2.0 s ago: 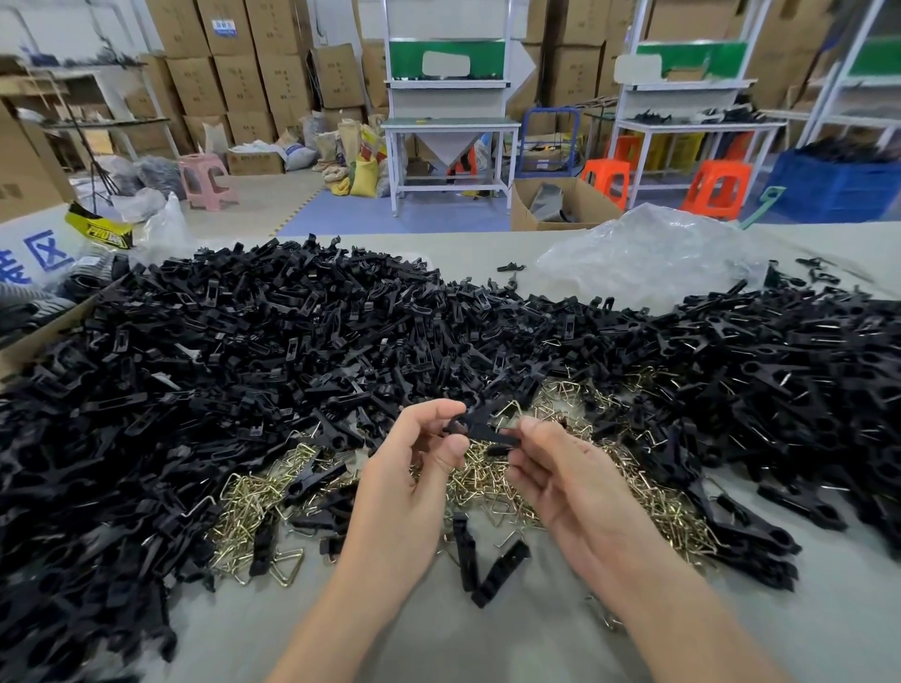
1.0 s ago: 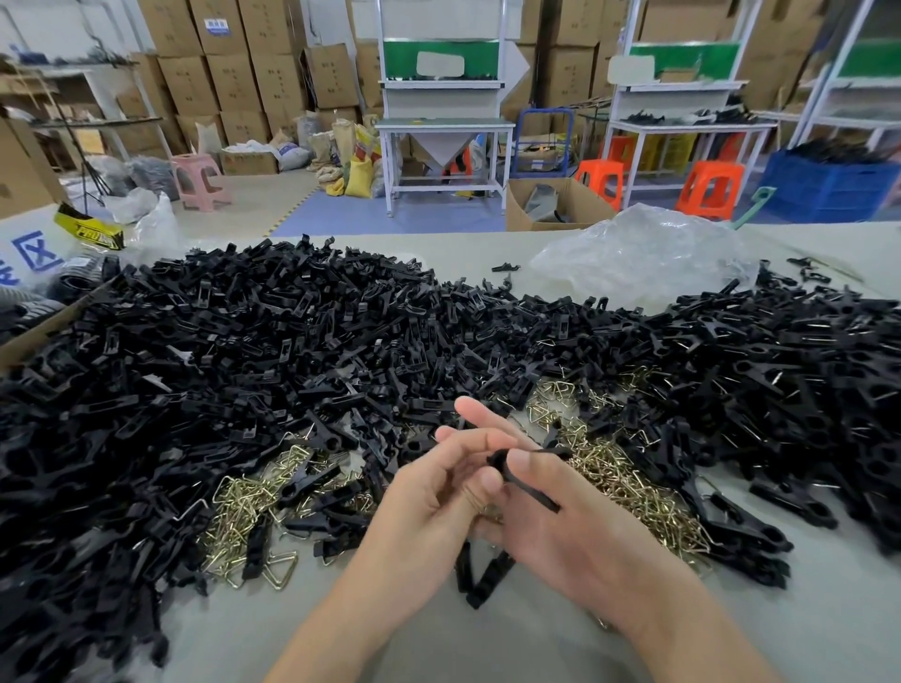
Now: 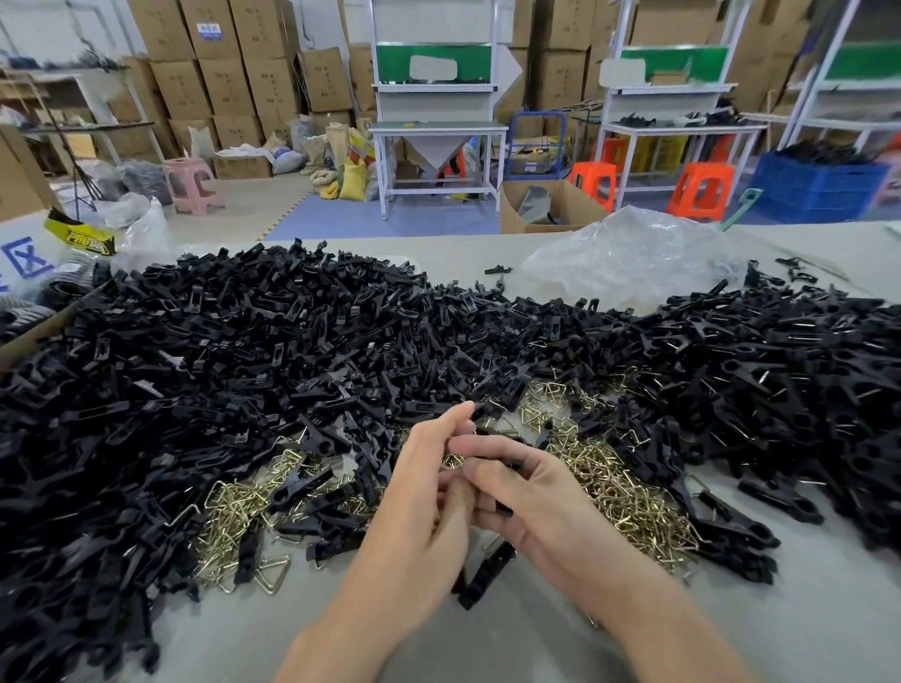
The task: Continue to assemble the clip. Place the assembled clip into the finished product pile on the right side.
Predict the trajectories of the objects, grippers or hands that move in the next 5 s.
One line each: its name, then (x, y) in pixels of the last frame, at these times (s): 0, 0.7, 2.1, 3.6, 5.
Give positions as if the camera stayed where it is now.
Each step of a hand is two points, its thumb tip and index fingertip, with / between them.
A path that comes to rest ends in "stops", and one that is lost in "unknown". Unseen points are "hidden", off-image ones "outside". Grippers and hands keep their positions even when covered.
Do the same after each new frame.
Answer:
black plastic clip: (496, 500) (643, 380) hidden hidden hidden
black plastic clip half: hidden hidden hidden (424, 434) (465, 437)
left hand: (462, 478)/(478, 407) (455, 467)/(463, 414) (372, 417)/(378, 415) (426, 448)/(426, 373) (458, 436)/(474, 427)
right hand: (455, 463)/(438, 447) (639, 331)/(616, 359) (478, 458)/(453, 437) (498, 426)/(485, 414) (475, 449)/(465, 415)

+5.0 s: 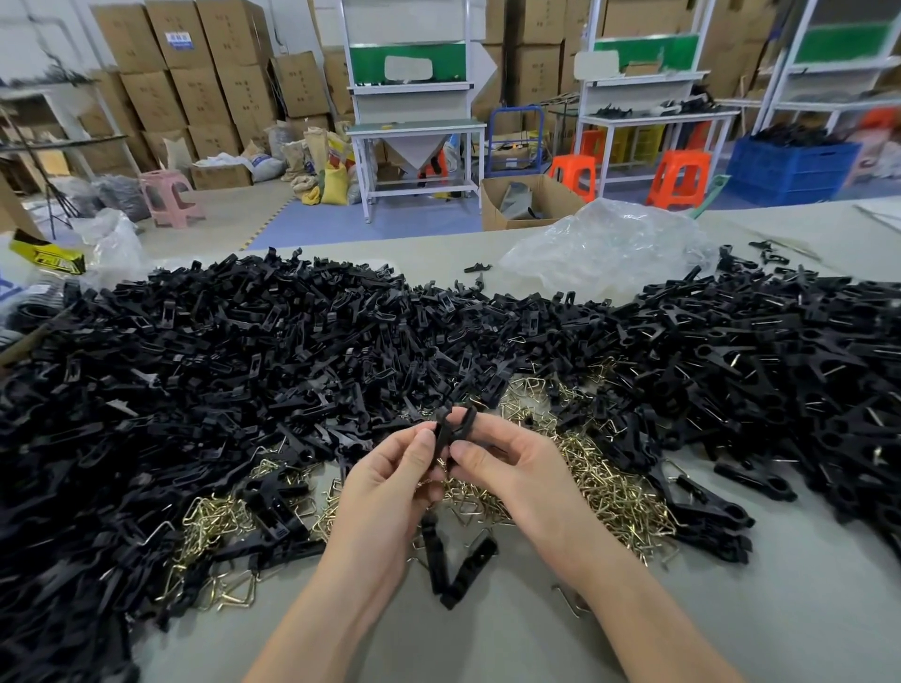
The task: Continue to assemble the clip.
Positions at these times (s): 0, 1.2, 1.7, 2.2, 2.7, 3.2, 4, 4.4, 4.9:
black plastic clip half: (462, 431) (465, 428) (466, 427) (466, 424) (464, 426) (464, 425) (484, 399) stops
left hand: (433, 436)/(450, 426) (429, 457)/(453, 408) (431, 442)/(441, 425) (442, 443)/(462, 414) (444, 440)/(460, 419) (448, 446)/(458, 425) (470, 485)/(468, 448) (459, 486)/(458, 484) (462, 486)/(462, 481)
right hand: (452, 448)/(441, 415) (457, 441)/(445, 408) (462, 435)/(447, 402) (460, 435)/(449, 405) (454, 445)/(445, 413) (455, 444)/(447, 414) (480, 421)/(481, 402) (492, 416)/(489, 395) (486, 417)/(481, 397)

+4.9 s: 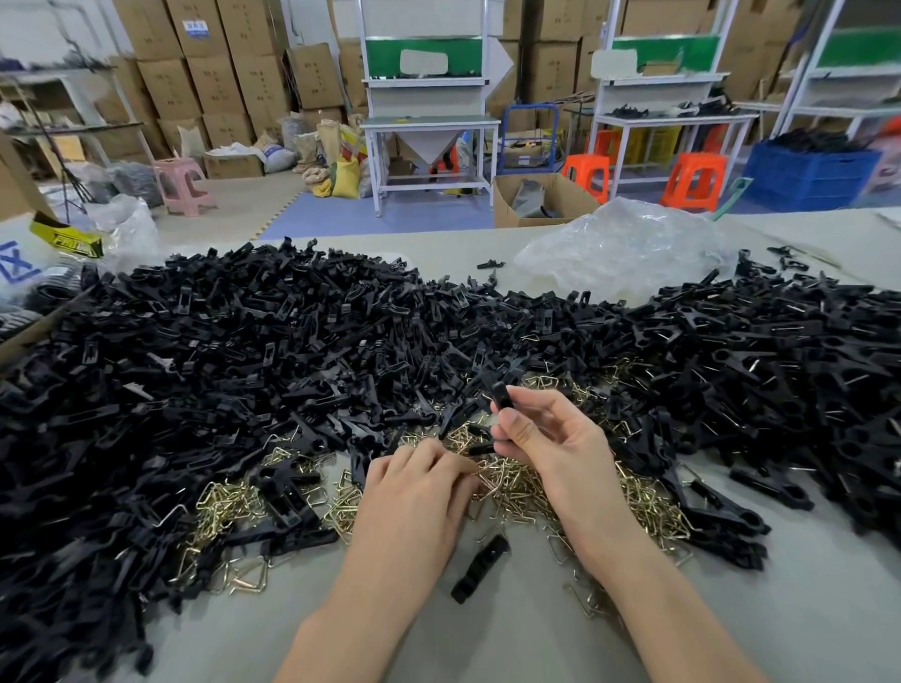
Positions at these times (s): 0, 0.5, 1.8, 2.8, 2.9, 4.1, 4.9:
black plastic clip half: (500, 397) (488, 408) (465, 428) (461, 455) (462, 459) (439, 464) (440, 472)
black plastic clip half: (456, 552) (456, 552) (456, 552) (458, 541) (468, 554) (482, 568) (482, 568)
black plastic clip half: (480, 568) (480, 568) (480, 568) (480, 568) (493, 580) (514, 601) (514, 601)
brass wire spring: hidden (466, 432) (445, 426) hidden hidden hidden hidden
left hand: (475, 483)/(475, 477) (450, 445)/(467, 422) (433, 421)/(442, 422) (457, 435)/(471, 452) (465, 444)/(469, 450) (488, 459)/(493, 478) (488, 456)/(483, 480)
right hand: (504, 414)/(498, 393) (493, 425)/(487, 402) (463, 453)/(466, 393) (461, 466)/(450, 424) (457, 471)/(444, 429) (453, 500)/(424, 452) (452, 514)/(424, 447)

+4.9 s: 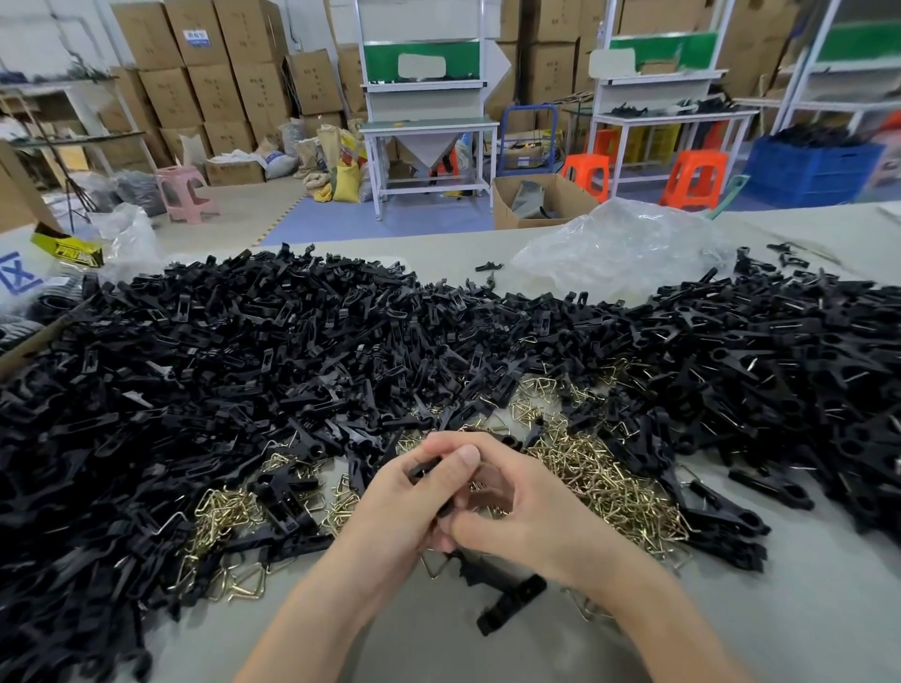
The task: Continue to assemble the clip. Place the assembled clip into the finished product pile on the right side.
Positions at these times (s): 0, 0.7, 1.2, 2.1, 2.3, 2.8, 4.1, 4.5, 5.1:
black plastic clip half: (434, 476) (771, 260) hidden hidden hidden hidden hidden hidden hidden
black plastic clip half: hidden hidden hidden (442, 433) (453, 435) (490, 432) (484, 417) (498, 428) (494, 423)
black plastic clip half: hidden hidden (383, 447) (411, 418) (380, 417) (360, 456) (393, 417) (433, 423) (446, 426)
left hand: (481, 460)/(477, 484) (439, 437)/(457, 436) (405, 457)/(385, 427) (421, 429)/(430, 414) (395, 421)/(401, 420) (294, 399)/(368, 418) (425, 423)/(430, 408) (432, 436)/(462, 413) (426, 433)/(446, 418)
right hand: (447, 519)/(418, 451) (724, 238)/(657, 275) (514, 424)/(494, 402) (443, 458)/(443, 402) (464, 449)/(452, 408) (477, 461)/(478, 398) (483, 433)/(467, 402) (485, 436)/(474, 424) (482, 442)/(474, 405)

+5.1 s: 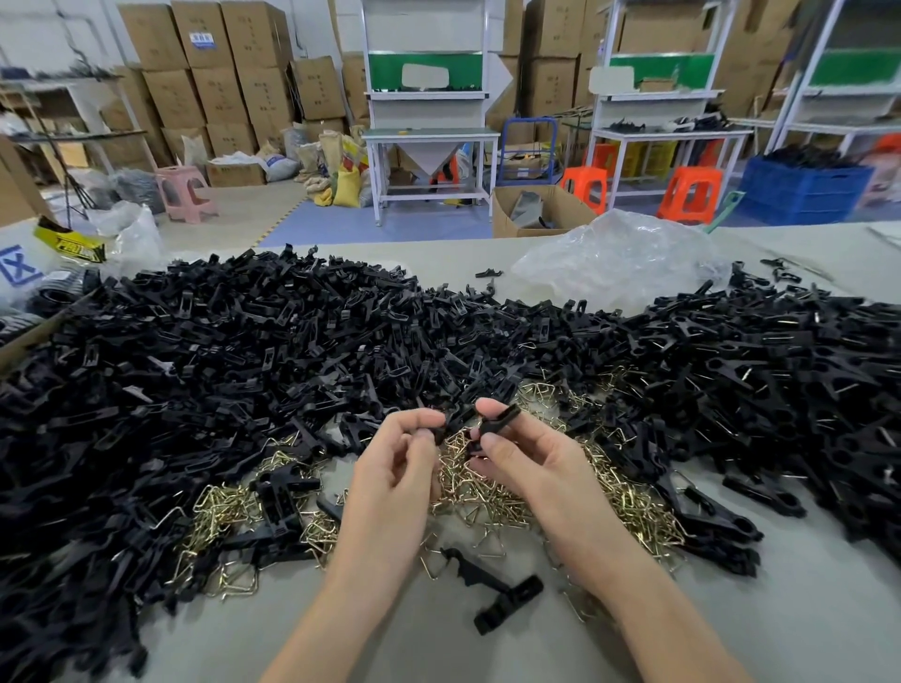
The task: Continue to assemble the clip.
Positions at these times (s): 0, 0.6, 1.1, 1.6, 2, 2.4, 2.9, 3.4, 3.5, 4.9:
black plastic clip half: (494, 425) (483, 423) (473, 434) (471, 435) (465, 442) (482, 431) (524, 407) (502, 424) (486, 436) (436, 480)
left hand: (427, 433)/(448, 419) (445, 438)/(452, 404) (445, 435)/(457, 409) (443, 433)/(450, 411) (448, 433)/(446, 428) (457, 446)/(482, 427) (482, 484)/(480, 467) (445, 434)/(453, 458) (450, 443)/(453, 468) (490, 483)/(504, 472)
right hand: (482, 443)/(475, 407) (472, 449)/(466, 409) (469, 455)/(458, 419) (465, 456)/(453, 425) (463, 462)/(451, 427) (466, 455)/(458, 426) (506, 417)/(500, 406) (497, 444)/(487, 396) (489, 455)/(477, 419) (457, 489)/(426, 462)

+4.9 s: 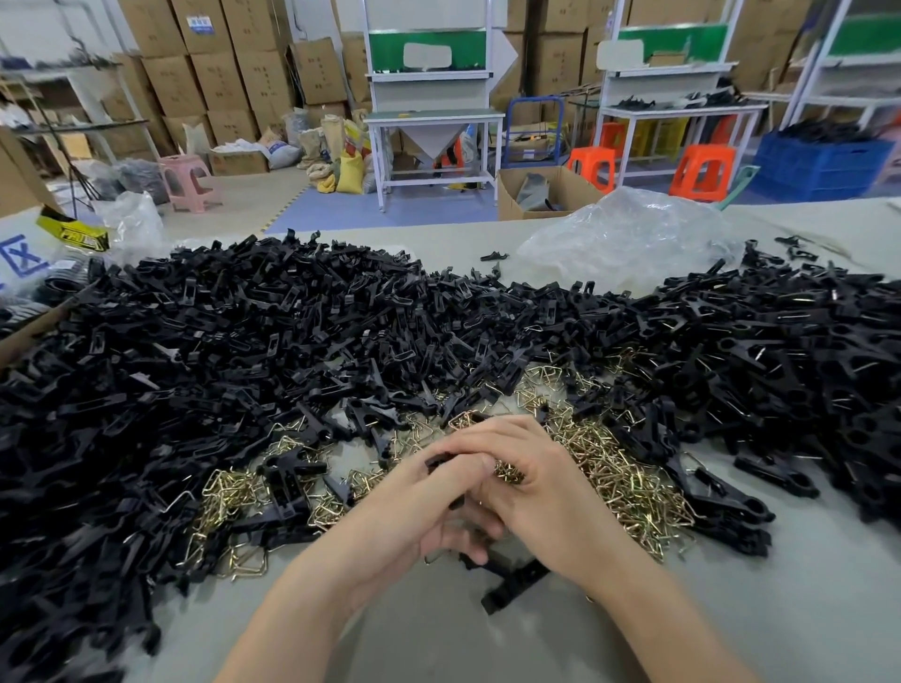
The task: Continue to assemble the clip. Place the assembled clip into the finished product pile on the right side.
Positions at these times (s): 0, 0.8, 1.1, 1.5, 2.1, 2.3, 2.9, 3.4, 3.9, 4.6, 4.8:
black plastic clip half: (442, 462) (441, 454) (445, 462) (484, 438) hidden hidden hidden hidden hidden hidden hidden
black plastic clip half: hidden hidden hidden hidden hidden hidden hidden (335, 362) (322, 338) (341, 346) (427, 423)
brass wire spring: hidden hidden hidden hidden (546, 378) (552, 375) (550, 372) (546, 376) (538, 383) (518, 407) hidden
left hand: (496, 464)/(511, 455) (483, 446)/(492, 466) (481, 463)/(492, 486) (494, 437)/(498, 425) (339, 401)/(336, 376) (289, 365)/(258, 337) (326, 339)/(282, 323) (345, 379)/(337, 340) (342, 338)/(335, 325) (361, 335)/(352, 314) (458, 393)/(468, 375)
right hand: (464, 471)/(432, 444) (459, 493)/(437, 404) (460, 507)/(426, 440) (460, 476)/(449, 420) (560, 354)/(564, 334) (551, 381)/(547, 353) (551, 376)/(541, 353) (547, 383)/(538, 359) (539, 390)/(523, 365) (529, 393)/(511, 367) (475, 410)/(447, 395)

